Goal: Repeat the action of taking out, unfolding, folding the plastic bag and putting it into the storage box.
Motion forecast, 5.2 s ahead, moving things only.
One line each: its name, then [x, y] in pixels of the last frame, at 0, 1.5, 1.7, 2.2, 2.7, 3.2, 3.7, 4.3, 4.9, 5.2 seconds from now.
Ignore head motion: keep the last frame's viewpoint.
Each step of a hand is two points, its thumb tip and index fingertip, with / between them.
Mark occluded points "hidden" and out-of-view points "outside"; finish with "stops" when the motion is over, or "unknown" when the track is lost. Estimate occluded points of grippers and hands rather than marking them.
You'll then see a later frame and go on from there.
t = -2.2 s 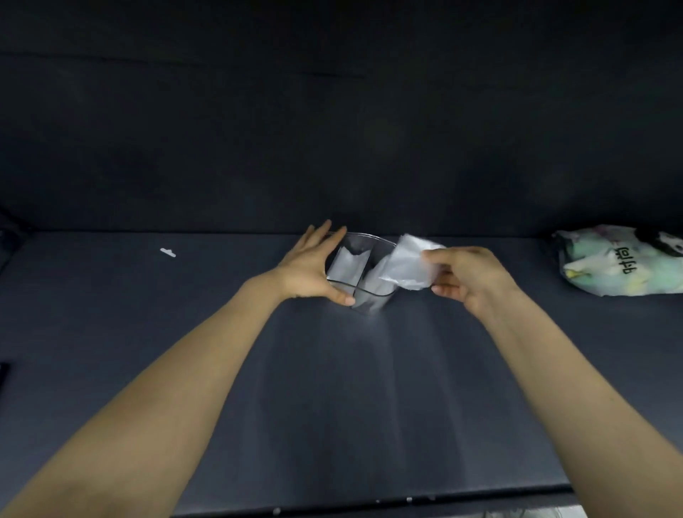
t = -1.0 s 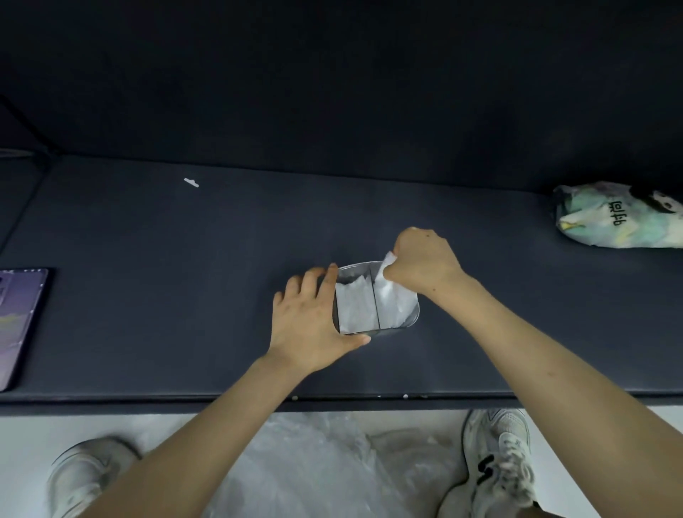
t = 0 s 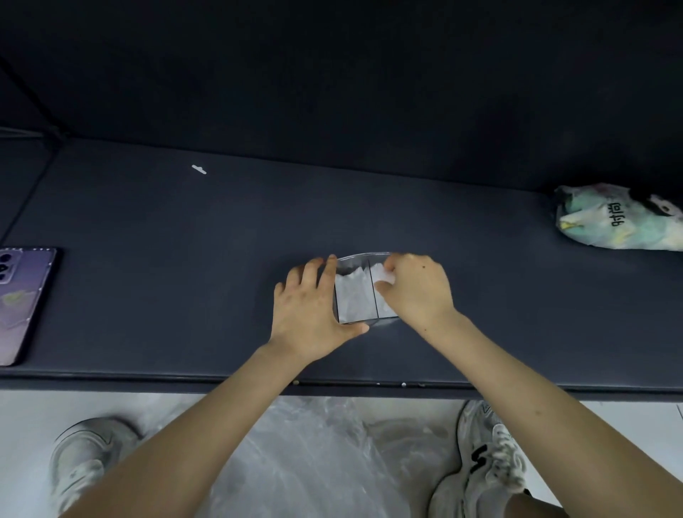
clear plastic storage box: [365, 289] [361, 292] [359, 292] [360, 286] [359, 264] [348, 256] stops
folded translucent plastic bag: [384, 287] [382, 297] [383, 295] [382, 285] [381, 257] stops
translucent plastic bag with handles: hidden hidden hidden hidden hidden [305, 513] [335, 517] outside outside [412, 481]
left hand: [369, 318]/[330, 246] [365, 321]/[328, 250] [362, 321]/[327, 249] [362, 316]/[326, 244] [360, 290]/[323, 225] [291, 315]/[280, 292] outside/[352, 479] [327, 412]/[332, 434] [375, 511]/[320, 400] [309, 389]/[310, 406]
right hand: [381, 272]/[384, 271] [381, 291]/[385, 283] [373, 301]/[375, 281] [366, 297]/[364, 279] [399, 316]/[402, 312] [305, 493]/[316, 465] [393, 404]/[401, 430] outside/[424, 449] [508, 369]/[487, 413] [567, 349]/[559, 374]

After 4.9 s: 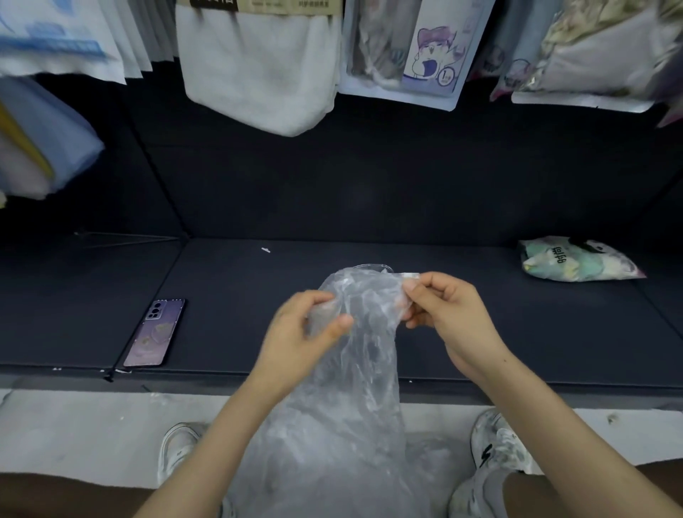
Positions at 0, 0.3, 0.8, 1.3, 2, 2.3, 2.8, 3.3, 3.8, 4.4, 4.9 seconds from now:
translucent plastic bag with handles: [357, 352] [386, 358] [353, 363] [318, 323] [278, 331] [272, 325] [291, 311] [286, 312] [301, 295] [304, 313] [308, 313]
left hand: [355, 314]/[339, 303] [336, 319]/[336, 325] [341, 320]/[334, 290] [309, 270]/[310, 272] [235, 265]/[239, 264] [236, 264]/[237, 264] [252, 254]/[253, 256] [246, 261]/[247, 260] [249, 248]/[252, 250] [246, 281]/[243, 295] [259, 333]/[256, 335]
right hand: [405, 282]/[398, 298] [436, 281]/[435, 291] [374, 303]/[381, 300] [348, 333]/[348, 310] [328, 343]/[326, 334] [326, 326]/[322, 320] [341, 279]/[344, 267] [367, 297]/[357, 295] [377, 259]/[378, 261] [360, 352]/[355, 327] [361, 347]/[370, 346]

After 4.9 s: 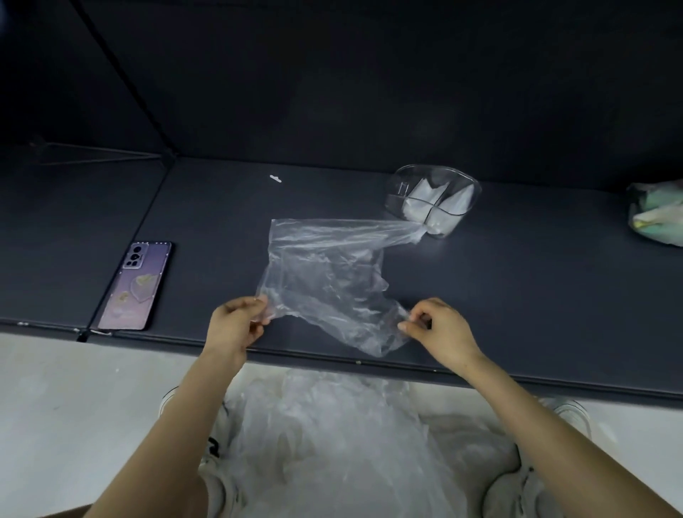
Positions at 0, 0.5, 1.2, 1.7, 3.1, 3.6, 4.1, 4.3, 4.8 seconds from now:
translucent plastic bag with handles: [331, 278] [344, 271] [354, 289] [357, 287] [350, 288] [357, 290] [360, 301] [369, 317] [369, 305]
left hand: [265, 299]/[261, 303] [265, 300]/[267, 306] [267, 310]/[266, 317] [323, 321]/[311, 298] [320, 245]/[310, 219] [326, 308]/[322, 284] [300, 314]/[317, 324] [291, 297]/[319, 317] [306, 286]/[297, 298]
right hand: [399, 324]/[411, 326] [441, 316]/[442, 296] [459, 325]/[459, 330] [482, 309]/[478, 319] [379, 254]/[390, 230] [376, 340]/[380, 310] [370, 354]/[374, 363] [388, 337]/[387, 347] [389, 280]/[386, 288]

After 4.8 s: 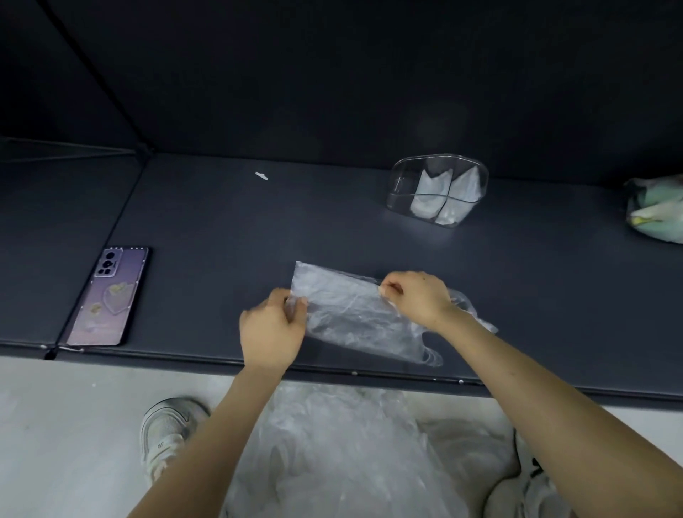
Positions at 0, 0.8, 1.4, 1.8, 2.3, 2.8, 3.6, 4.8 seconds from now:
translucent plastic bag with handles: [365, 312] [365, 304] [370, 307] [377, 311] [378, 315] [374, 330] [390, 330] [400, 335]
left hand: [297, 293]/[288, 306] [346, 304]/[332, 270] [345, 303]/[331, 271] [345, 304]/[331, 268] [336, 313]/[333, 306] [321, 309]/[317, 320] [370, 329]/[354, 296] [376, 336]/[358, 297]
right hand: [385, 283]/[381, 292] [364, 302]/[368, 280] [377, 302]/[389, 277] [405, 328]/[416, 298] [403, 334]/[402, 344] [413, 315]/[404, 316] [432, 306]/[417, 300] [434, 319]/[446, 309]

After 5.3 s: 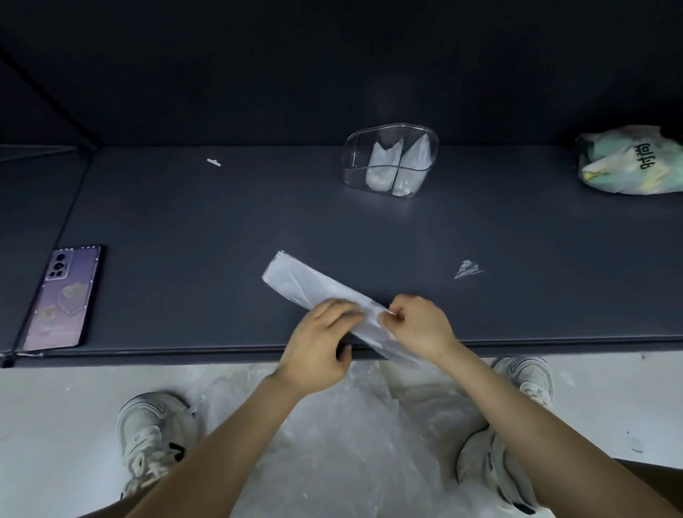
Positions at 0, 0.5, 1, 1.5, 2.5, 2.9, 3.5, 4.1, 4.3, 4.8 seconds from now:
translucent plastic bag with handles: [339, 303] [326, 256] [321, 299] [332, 300] [337, 309] [338, 313] [333, 307] [342, 300] [341, 300] [337, 280]
left hand: [345, 344]/[361, 317] [338, 287]/[327, 317] [309, 269]/[315, 276] [307, 271]/[297, 260] [329, 309]/[322, 288] [307, 315]/[307, 289] [305, 303]/[280, 268] [342, 312]/[344, 296] [342, 307]/[344, 290] [321, 275]/[327, 275]
right hand: [383, 311]/[396, 323] [347, 282]/[344, 275] [339, 300]/[347, 309] [347, 299]/[360, 303] [344, 308]/[346, 290] [361, 315]/[367, 288] [373, 304]/[374, 311] [358, 283]/[362, 272] [352, 293]/[348, 294] [351, 279]/[352, 264]

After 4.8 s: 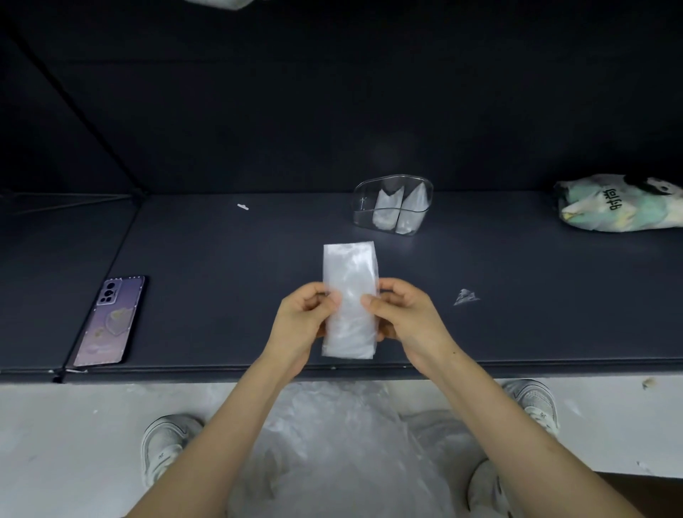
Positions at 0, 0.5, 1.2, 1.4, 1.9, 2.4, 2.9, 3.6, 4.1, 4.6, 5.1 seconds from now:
clear plastic storage box: [393, 204] [393, 204] [393, 204] [393, 204] [398, 209] [402, 257] [407, 285] [397, 294] [398, 293] [398, 290] [403, 240]
translucent plastic bag with handles: [350, 299] [347, 313] [409, 261] [435, 249] [455, 233] [439, 257] [431, 276] [415, 287] stops
left hand: [337, 295]/[342, 295] [349, 310]/[356, 297] [385, 272]/[382, 255] [385, 231]/[366, 196] [396, 230]/[392, 175] [413, 284]/[391, 220] [404, 319]/[383, 248] [395, 334]/[377, 261] [396, 334]/[377, 262] [396, 329]/[375, 264] [393, 266]/[375, 215]
right hand: [362, 297]/[363, 286] [370, 298]/[359, 290] [419, 265]/[421, 265] [447, 251]/[449, 255] [466, 229]/[467, 227] [454, 249]/[452, 248] [439, 254]/[437, 254] [416, 280]/[421, 276] [419, 311]/[420, 296] [430, 288]/[426, 290] [463, 323]/[460, 322]

